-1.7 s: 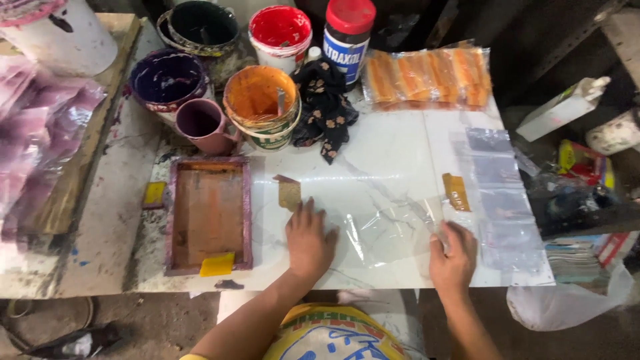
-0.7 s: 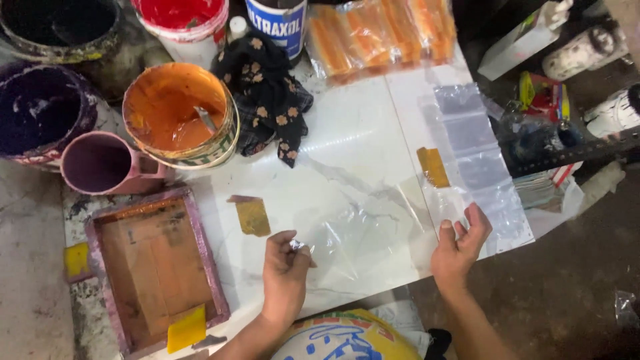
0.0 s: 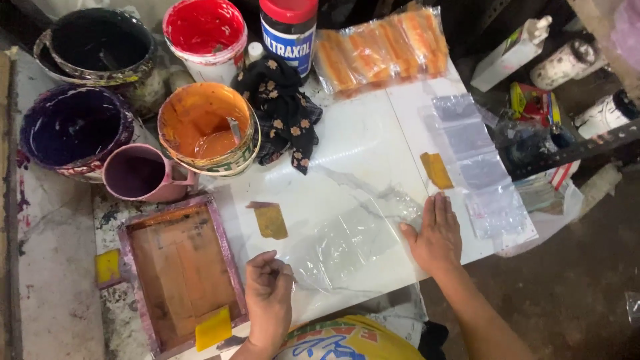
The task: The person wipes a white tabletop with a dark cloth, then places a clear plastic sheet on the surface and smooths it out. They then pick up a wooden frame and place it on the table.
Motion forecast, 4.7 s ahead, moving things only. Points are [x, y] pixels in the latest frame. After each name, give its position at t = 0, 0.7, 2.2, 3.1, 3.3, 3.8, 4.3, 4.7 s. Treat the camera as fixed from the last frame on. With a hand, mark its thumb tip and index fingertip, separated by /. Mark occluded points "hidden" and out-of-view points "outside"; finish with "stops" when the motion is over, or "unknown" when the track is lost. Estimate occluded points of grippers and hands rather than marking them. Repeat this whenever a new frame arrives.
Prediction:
dark floral cloth: [280, 110] [280, 110] [426, 220] [377, 158] [301, 138] [299, 134] [295, 119] [297, 124]
left hand: [286, 273]/[275, 258] [295, 274]/[289, 259] [289, 272]/[278, 261] [294, 275]/[284, 260] [293, 275]/[283, 261] [293, 275]/[283, 261] [298, 273]/[290, 259] [297, 274]/[289, 260]
right hand: [404, 224]/[433, 199] [340, 197]/[339, 174] [414, 234]/[444, 210] [379, 153]/[392, 144] [312, 117]/[324, 77] [388, 217]/[386, 203] [298, 164]/[300, 143] [322, 158]/[317, 147]

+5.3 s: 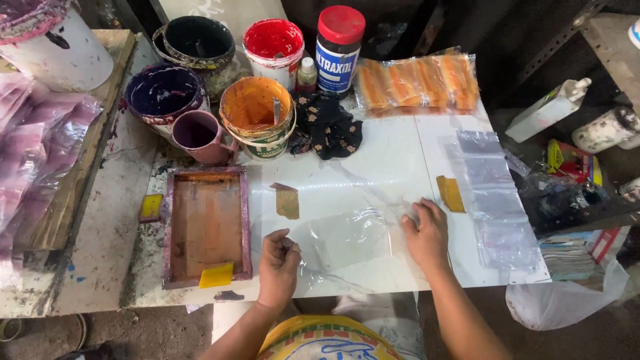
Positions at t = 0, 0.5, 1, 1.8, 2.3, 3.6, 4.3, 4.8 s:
clear plastic sheet: [352, 238] [351, 237] [353, 228] [359, 233] [360, 229] [365, 222] stops
left hand: [294, 249]/[288, 235] [291, 235]/[283, 222] [293, 225]/[286, 209] [289, 231]/[282, 215] [295, 221]/[283, 213] [293, 208]/[295, 206] [289, 204]/[293, 205] [290, 215]/[294, 214]
right hand: [407, 218]/[414, 206] [409, 231]/[417, 221] [404, 260]/[407, 236] [437, 230]/[439, 220] [416, 200]/[425, 196] [435, 201]/[429, 204] [434, 201]/[428, 205] [431, 209]/[429, 212]

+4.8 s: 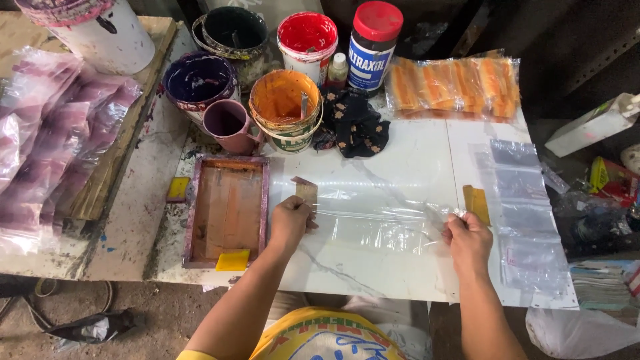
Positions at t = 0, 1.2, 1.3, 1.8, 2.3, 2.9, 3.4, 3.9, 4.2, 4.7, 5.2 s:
clear plastic sheet: [380, 226] [378, 227] [378, 228] [379, 235] [378, 229] [378, 233] [376, 207] stops
left hand: [306, 208]/[310, 207] [303, 217]/[306, 222] [303, 217]/[306, 221] [308, 222]/[308, 225] [307, 230]/[302, 216] [311, 222]/[304, 216] [303, 203]/[304, 197] [304, 193]/[305, 191] [305, 191]/[306, 192] [306, 196]/[307, 193] [306, 197]/[306, 197]
right hand: [451, 218]/[449, 220] [449, 238]/[446, 242] [449, 237]/[446, 242] [447, 242]/[447, 243] [448, 248]/[457, 233] [445, 236]/[457, 228] [453, 209]/[463, 199] [317, 296]/[326, 246] [399, 292]/[431, 258] [340, 293]/[332, 290] [436, 257]/[435, 249]

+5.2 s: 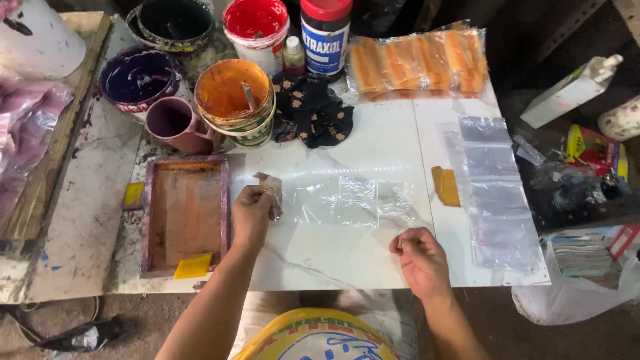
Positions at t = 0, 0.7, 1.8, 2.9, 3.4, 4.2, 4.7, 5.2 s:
clear plastic sheet: [345, 202] [332, 199] [333, 203] [334, 213] [333, 213] stops
left hand: [269, 193]/[268, 193] [260, 199]/[261, 200] [266, 219]/[264, 213] [257, 222]/[252, 201] [260, 224]/[260, 203] [256, 227]/[251, 205] [255, 230]/[253, 207] [254, 232]/[254, 211]
right hand: [407, 244]/[405, 235] [404, 224]/[418, 204] [398, 213]/[404, 214] [408, 227]/[412, 219] [407, 230]/[412, 223] stops

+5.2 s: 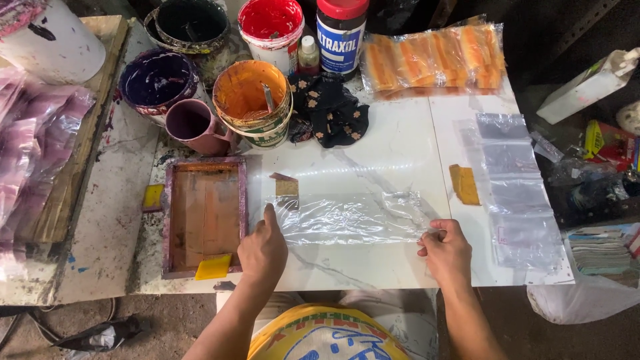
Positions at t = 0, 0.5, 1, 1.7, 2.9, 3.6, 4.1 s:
clear plastic sheet: [348, 219] [348, 219] [350, 218] [353, 216] [355, 218] [355, 214] [327, 220]
left hand: [271, 234]/[270, 213] [269, 234]/[268, 213] [290, 221]/[266, 196] [343, 237]/[322, 201] [365, 240]/[354, 205] [356, 242]/[333, 203] [191, 247]/[159, 230]
right hand: [426, 235]/[430, 227] [425, 238]/[427, 229] [428, 235]/[431, 226] [395, 236]/[412, 204] [378, 240]/[390, 203] [388, 231]/[403, 200] [299, 274]/[298, 243]

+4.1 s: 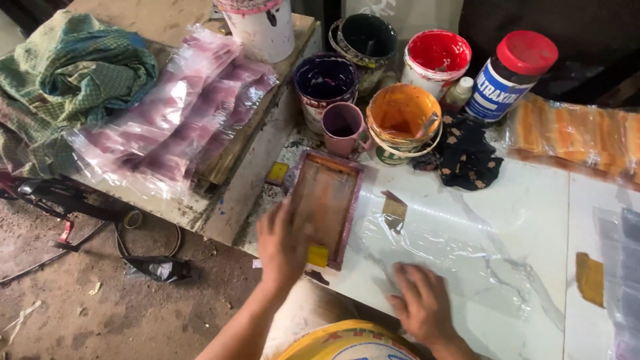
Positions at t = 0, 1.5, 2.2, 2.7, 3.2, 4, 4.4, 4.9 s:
wooden screen-printing frame: [322, 208] [475, 264] [511, 248] [511, 262] [511, 271] [510, 283] stops
yellow squeegee: [317, 255] [470, 324] [514, 298] [515, 315] [513, 325] [519, 347] [518, 350] [516, 354]
left hand: [305, 228]/[291, 204] [430, 284]/[434, 267] [465, 261]/[464, 249] [465, 275]/[465, 263] [464, 288]/[465, 275] [454, 310]/[469, 291] [450, 309]/[467, 290] [448, 310]/[466, 293]
right hand: [390, 294]/[397, 265] [509, 337]/[516, 315] [554, 316]/[561, 294] [558, 333]/[565, 312] [555, 344]/[561, 322] [559, 359]/[566, 336] outside/[567, 337] outside/[564, 341]

